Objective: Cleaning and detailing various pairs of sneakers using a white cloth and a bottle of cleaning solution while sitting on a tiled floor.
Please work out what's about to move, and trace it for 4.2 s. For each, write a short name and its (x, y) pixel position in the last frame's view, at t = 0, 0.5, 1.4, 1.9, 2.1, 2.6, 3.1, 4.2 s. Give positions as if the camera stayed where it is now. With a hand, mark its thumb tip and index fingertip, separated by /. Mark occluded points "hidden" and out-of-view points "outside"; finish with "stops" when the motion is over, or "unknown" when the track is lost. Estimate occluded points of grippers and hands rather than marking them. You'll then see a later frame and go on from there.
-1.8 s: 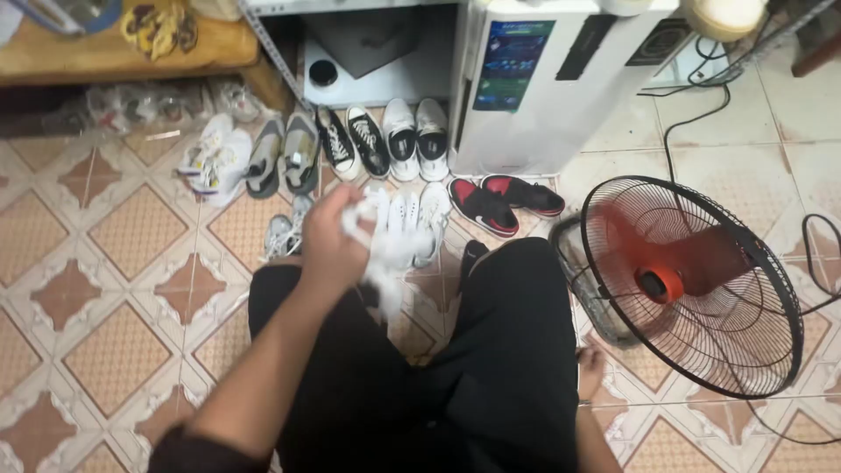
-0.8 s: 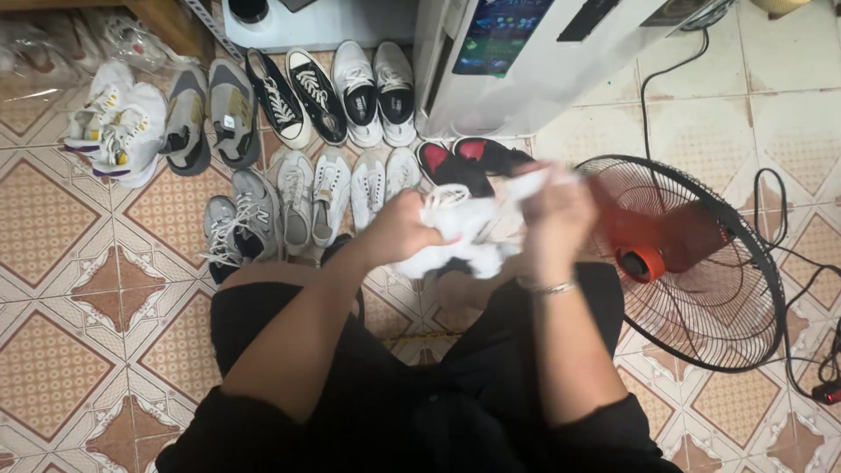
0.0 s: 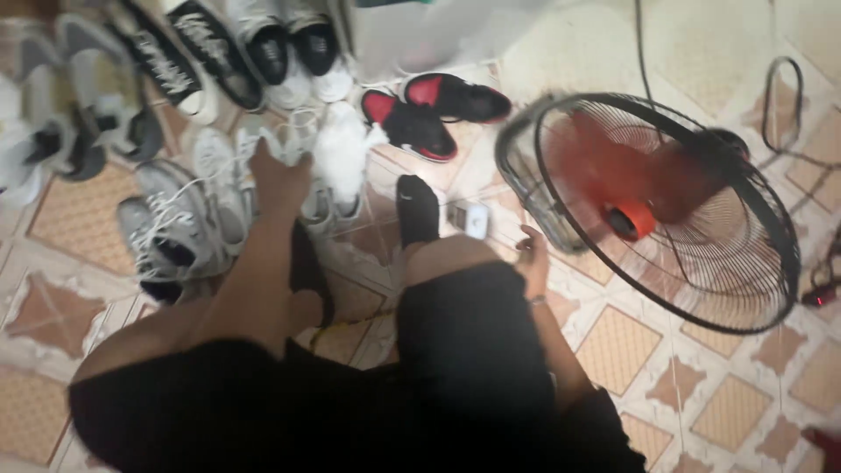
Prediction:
small white cotton piece: hidden hidden (472, 419) (482, 434) (476, 422) (463, 414) (568, 355) hidden
plastic bottle of cleaning solution: (469, 218) (481, 202) outside outside outside outside outside (219, 357)
left hand: (307, 156)/(258, 139) (354, 195)/(350, 160) outside/(310, 450) outside outside outside (167, 440)/outside (193, 316)/(143, 330)
right hand: (524, 246)/(525, 227) (473, 206)/(490, 191) (464, 430)/(469, 403) (446, 430)/(505, 398) (430, 422)/(489, 367) (412, 420)/(461, 356) (554, 383)/(618, 317) unknown

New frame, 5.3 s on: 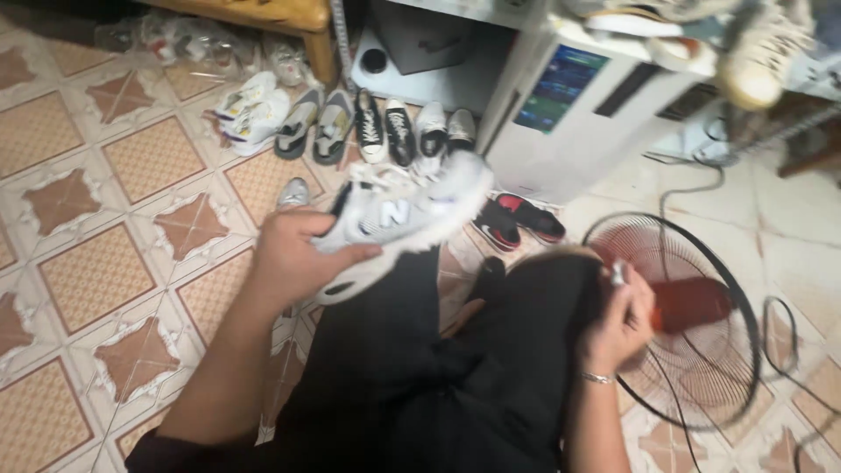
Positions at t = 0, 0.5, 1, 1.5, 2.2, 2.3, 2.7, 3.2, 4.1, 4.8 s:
small white cotton piece: (618, 273) (597, 346) (571, 339) (571, 329) (551, 341) (552, 335) (562, 335) (551, 327) (565, 330) (558, 333)
grey New Balance sneaker: (394, 223) (479, 309) (485, 320) (483, 315) (483, 313) (484, 311) (483, 310) (482, 306) (484, 309) (473, 304)
left hand: (373, 252)/(338, 245) (456, 307)/(428, 291) (459, 321)/(418, 308) (459, 313)/(421, 305) (461, 309)/(427, 301) (461, 308)/(426, 301) (461, 307)/(428, 299) (461, 303)/(425, 297) (461, 305)/(426, 296) (492, 436)/(512, 431)
right hand: (621, 284)/(625, 267) (590, 352)/(619, 337) (566, 340)/(574, 331) (569, 328)/(569, 327) (549, 335)/(552, 333) (546, 337)/(549, 334) (551, 332)/(555, 332) (543, 333)/(548, 331) (555, 329)/(560, 329) (548, 330)/(555, 326)

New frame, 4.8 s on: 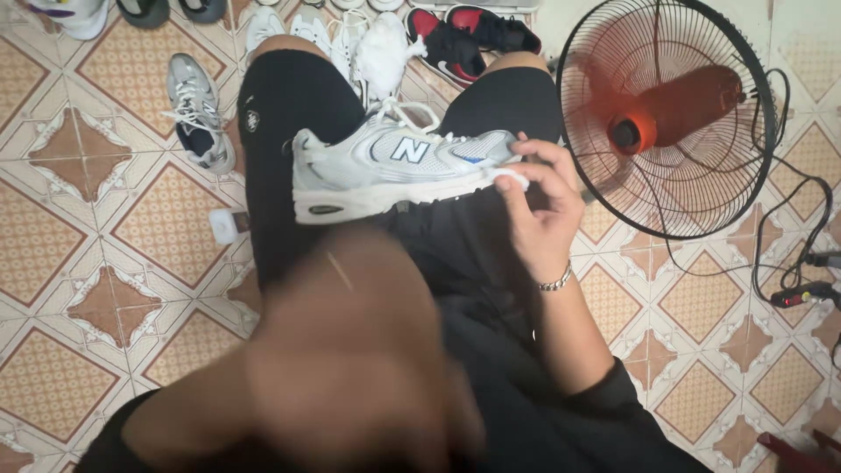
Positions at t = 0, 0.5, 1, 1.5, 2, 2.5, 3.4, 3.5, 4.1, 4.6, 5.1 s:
small white cotton piece: (510, 179) (519, 180) (538, 190) (537, 192) (554, 189) (522, 227) (538, 209) (523, 222) (515, 228) (514, 232) (521, 219)
grey New Balance sneaker: (401, 166) (411, 162) (447, 192) (466, 197) (481, 196) (496, 193) stops
left hand: (410, 337)/(431, 329) (397, 365)/(388, 303) (398, 243)/(376, 176) (430, 255)/(415, 193) (448, 256)/(437, 193) (467, 257)/(459, 192) (475, 256)/(469, 193) (473, 255)/(468, 193) (475, 256)/(470, 193) (474, 255)/(472, 195) (464, 250)/(454, 187)
right hand: (498, 178)/(506, 171) (508, 175)/(516, 168) (531, 184)/(540, 182) (531, 191)/(538, 192) (543, 192)/(548, 194) (508, 222)/(518, 219) (516, 210)/(527, 209) (509, 217)/(519, 216) (502, 224)/(514, 220) (503, 225)/(515, 224) (507, 215)/(520, 212)

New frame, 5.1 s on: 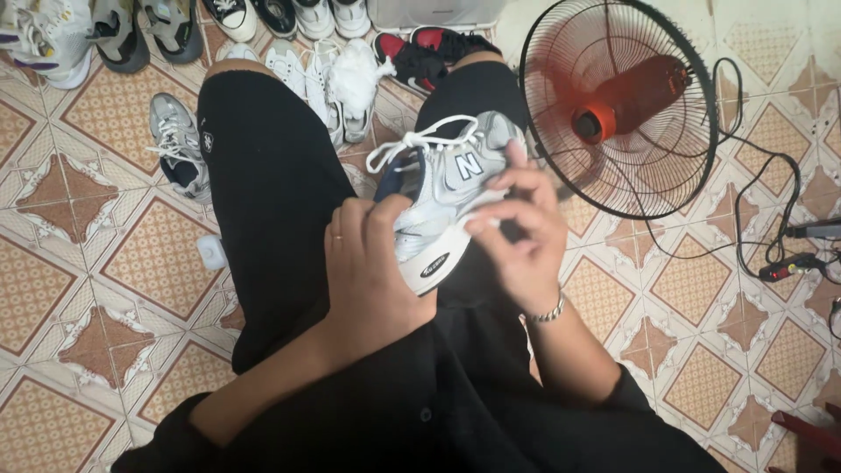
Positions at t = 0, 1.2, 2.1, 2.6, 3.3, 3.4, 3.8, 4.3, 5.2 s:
small white cotton piece: (481, 219) (466, 253) (534, 231) (537, 273) (599, 264) (667, 250) (690, 239) (607, 236) (544, 147)
grey New Balance sneaker: (447, 194) (440, 189) (491, 196) (527, 188) (584, 184) (588, 183) (584, 181) (564, 172) (444, 182)
left hand: (430, 256)/(406, 196) (432, 255)/(394, 188) (490, 268)/(477, 210) (563, 257)/(529, 187) (612, 247)/(644, 152) (623, 248)/(656, 153) (633, 249)/(669, 154) (625, 231)/(654, 150) (419, 260)/(374, 213)
right hand: (467, 218)/(479, 214) (451, 253)/(463, 249) (519, 245)/(525, 239) (545, 263)/(558, 252) (607, 251)/(623, 249) (645, 244)/(654, 247) (677, 228)/(687, 232) (614, 227)/(630, 227) (550, 151)/(542, 148)

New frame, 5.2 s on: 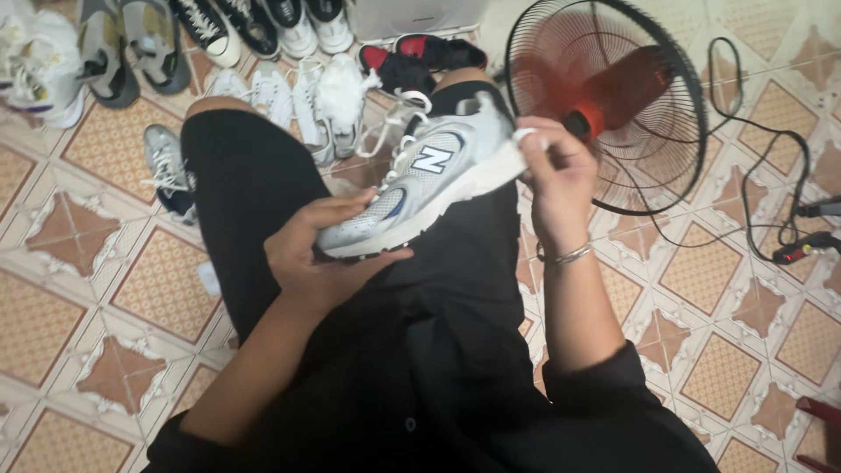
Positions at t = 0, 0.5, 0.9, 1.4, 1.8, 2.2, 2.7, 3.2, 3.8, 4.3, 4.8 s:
small white cotton piece: (526, 137) (473, 148) (456, 203) (471, 242) (478, 249) (447, 278) (536, 185) hidden hidden hidden hidden
grey New Balance sneaker: (427, 177) (411, 172) (426, 171) (446, 176) (446, 178) (449, 183) (398, 227) (384, 230) (373, 226) (376, 226) (389, 232)
dark navy insole: hidden hidden hidden hidden hidden hidden (451, 204) hidden hidden hidden (423, 222)
left hand: (409, 253)/(362, 211) (414, 238)/(368, 214) (433, 242)/(387, 218) (452, 250)/(426, 212) (460, 255)/(416, 219) (451, 261)/(413, 233) (328, 283)/(348, 274) (433, 246)/(446, 232) (424, 204)/(417, 197) (422, 234)/(415, 214) (415, 245)/(416, 214)
right hand: (532, 140)/(525, 138) (462, 166)/(468, 163) (449, 206)/(453, 204) (450, 246)/(455, 241) (463, 249)/(468, 243) (450, 265)/(455, 260) (544, 181)/(555, 159) (462, 202)/(456, 173) (441, 198)/(443, 167) (441, 199)/(440, 170) (453, 193)/(442, 174)

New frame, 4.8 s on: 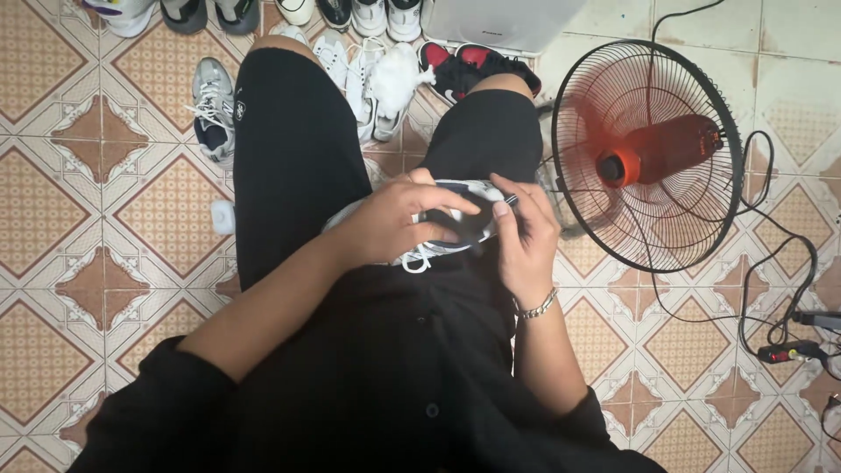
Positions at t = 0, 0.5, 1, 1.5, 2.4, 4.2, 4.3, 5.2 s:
small white cotton piece: hidden hidden (533, 221) (553, 222) hidden hidden hidden (566, 206)
grey New Balance sneaker: (427, 221) (406, 238) (416, 236) (428, 226) (410, 224) (151, 171) stops
grey New Balance sneaker: (214, 108) (214, 108) (214, 108) (214, 108) (214, 108) (192, 116) (170, 78) (427, 217)
dark navy insole: (463, 221) (477, 211) (472, 203) (461, 226) (501, 222) (103, 122) stops
left hand: (451, 241)/(460, 211) (487, 189)/(458, 201) (481, 178)/(450, 198) (468, 228)/(479, 222) (439, 275)/(454, 186) (206, 134)/(196, 135) (183, 120)/(171, 123) (397, 225)/(389, 208)
right hand: (502, 202)/(496, 181) (494, 204)/(495, 179) (530, 219)/(562, 207) (550, 217)/(557, 212) (480, 234)/(508, 192) unknown

